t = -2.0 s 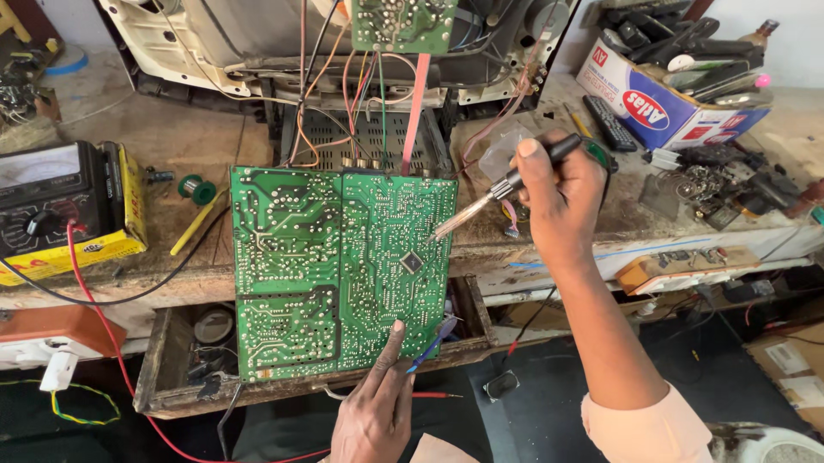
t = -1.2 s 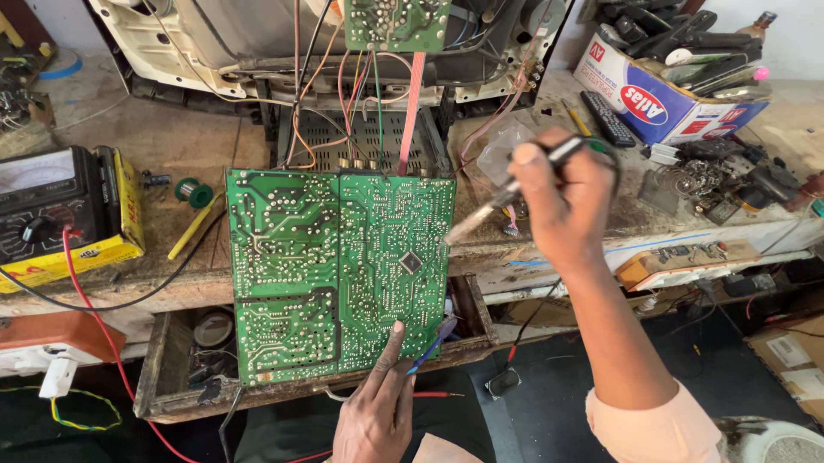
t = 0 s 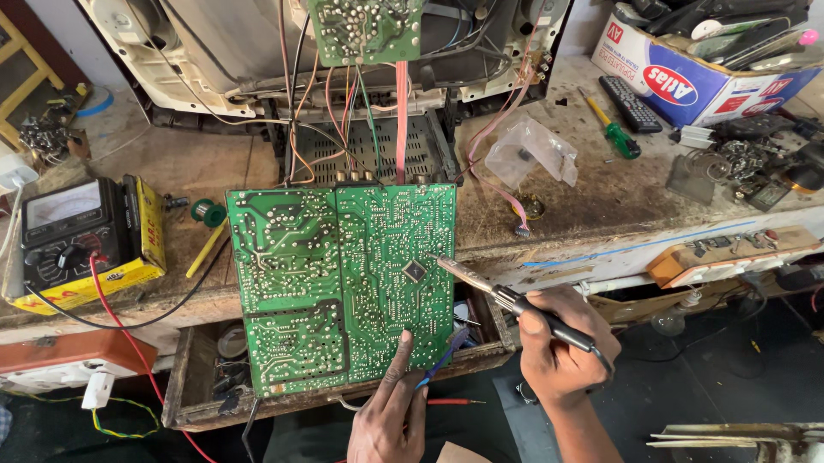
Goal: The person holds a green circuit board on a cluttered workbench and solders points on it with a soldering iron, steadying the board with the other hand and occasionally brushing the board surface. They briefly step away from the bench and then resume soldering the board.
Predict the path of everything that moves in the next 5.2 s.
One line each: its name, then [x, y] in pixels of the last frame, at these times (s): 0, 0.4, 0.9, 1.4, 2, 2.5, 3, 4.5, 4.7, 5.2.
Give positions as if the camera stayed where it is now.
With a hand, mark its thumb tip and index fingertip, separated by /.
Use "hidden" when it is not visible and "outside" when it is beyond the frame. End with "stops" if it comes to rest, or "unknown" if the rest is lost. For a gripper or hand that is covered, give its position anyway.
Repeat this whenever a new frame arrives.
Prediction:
black-handled soldering iron: [515, 302] [517, 300] [544, 287] [549, 270] [531, 254] [533, 258] [530, 256] [526, 260] [577, 252] [640, 268]
blue toothbrush: [440, 359] [440, 360] [440, 361] [442, 360] [443, 361] [443, 362] [443, 362] [392, 269] [425, 298] [401, 341]
left hand: [420, 391]/[418, 377] [419, 392]/[419, 375] [420, 392]/[419, 376] [421, 392]/[418, 378] [422, 393]/[420, 382] [423, 394]/[422, 381] [424, 395]/[422, 382] [382, 299]/[380, 284] [394, 320]/[400, 306] [390, 357]/[384, 343]
right hand: [529, 311]/[547, 292] [538, 307]/[551, 289] [587, 289]/[581, 281] [610, 263]/[581, 274] [579, 237]/[566, 261] [581, 242]/[569, 266] [577, 243]/[563, 267] [575, 250]/[560, 269] [634, 249]/[603, 269] [697, 279]/[664, 288]

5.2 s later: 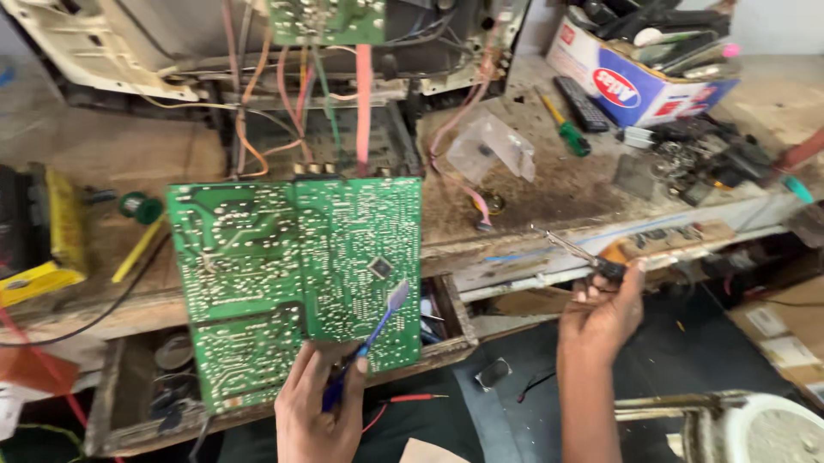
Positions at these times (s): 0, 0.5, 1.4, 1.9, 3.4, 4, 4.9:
black-handled soldering iron: [592, 260] [577, 228] [461, 330] [461, 327] [508, 266] [493, 238] [491, 227]
blue toothbrush: [368, 341] [403, 362] [415, 365] stops
left hand: [357, 358]/[350, 344] [392, 386]/[387, 368] [395, 398]/[388, 377] stops
right hand: [641, 269]/[613, 278] [609, 229]/[596, 233] [470, 358]/[471, 344] [467, 357]/[467, 340] [558, 255]/[535, 261] [543, 218]/[521, 233] [541, 200]/[523, 215]

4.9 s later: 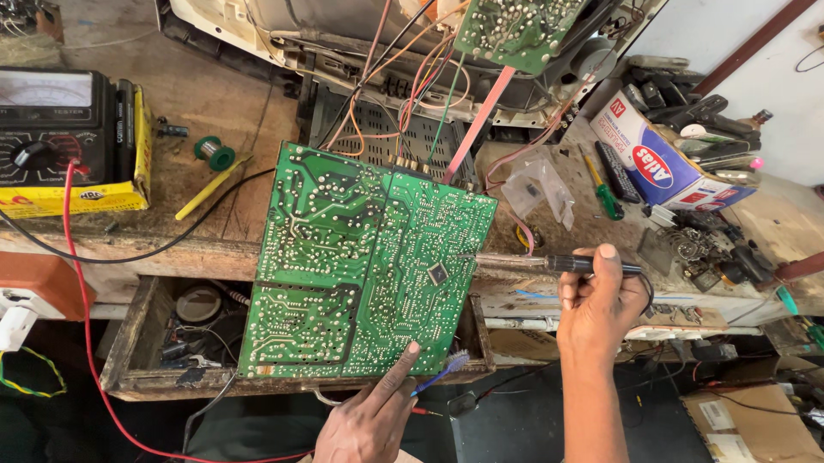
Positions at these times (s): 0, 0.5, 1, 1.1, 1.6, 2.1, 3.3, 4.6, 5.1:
black-handled soldering iron: [551, 262] [553, 251] [560, 250] [561, 248] [566, 302] [536, 337] [535, 327] [541, 307] [532, 315]
blue toothbrush: [435, 378] [436, 378] [435, 378] [435, 378] [433, 378] [429, 380] [424, 380] [415, 379] [415, 381]
left hand: [410, 405]/[408, 382] [410, 405]/[408, 382] [409, 406]/[408, 383] [409, 406]/[408, 383] [407, 406]/[412, 384] [406, 405]/[407, 385] [402, 402]/[402, 386] [394, 402]/[390, 390] [395, 403]/[390, 390]
right hand: [610, 250]/[584, 260] [606, 229]/[584, 246] [607, 230]/[588, 239] [604, 229]/[587, 234] [600, 303]/[588, 286] [565, 351]/[565, 336] [565, 338]/[559, 326] [590, 316]/[562, 323] [581, 320]/[555, 329]

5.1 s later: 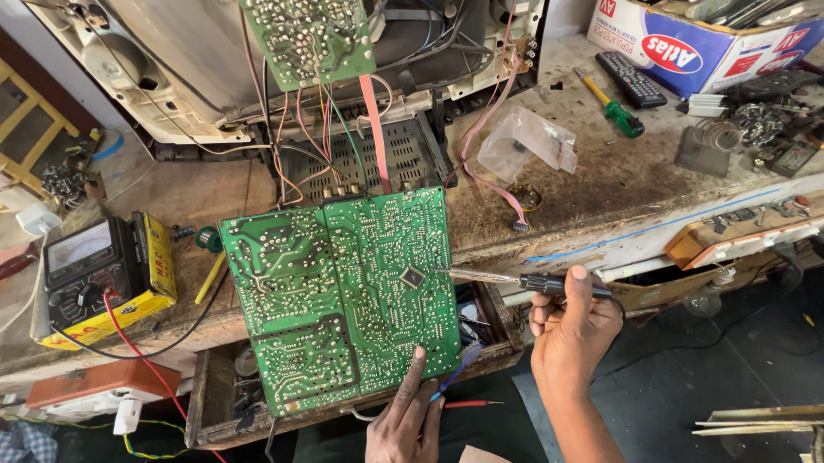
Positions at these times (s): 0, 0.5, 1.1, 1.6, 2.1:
black-handled soldering iron: [529, 282] [540, 277] [554, 261] [524, 235] [471, 220]
right hand: [583, 271]/[562, 288] [600, 273]/[573, 285] [611, 306]/[593, 271] [481, 281]/[520, 235] [423, 271]/[468, 208]

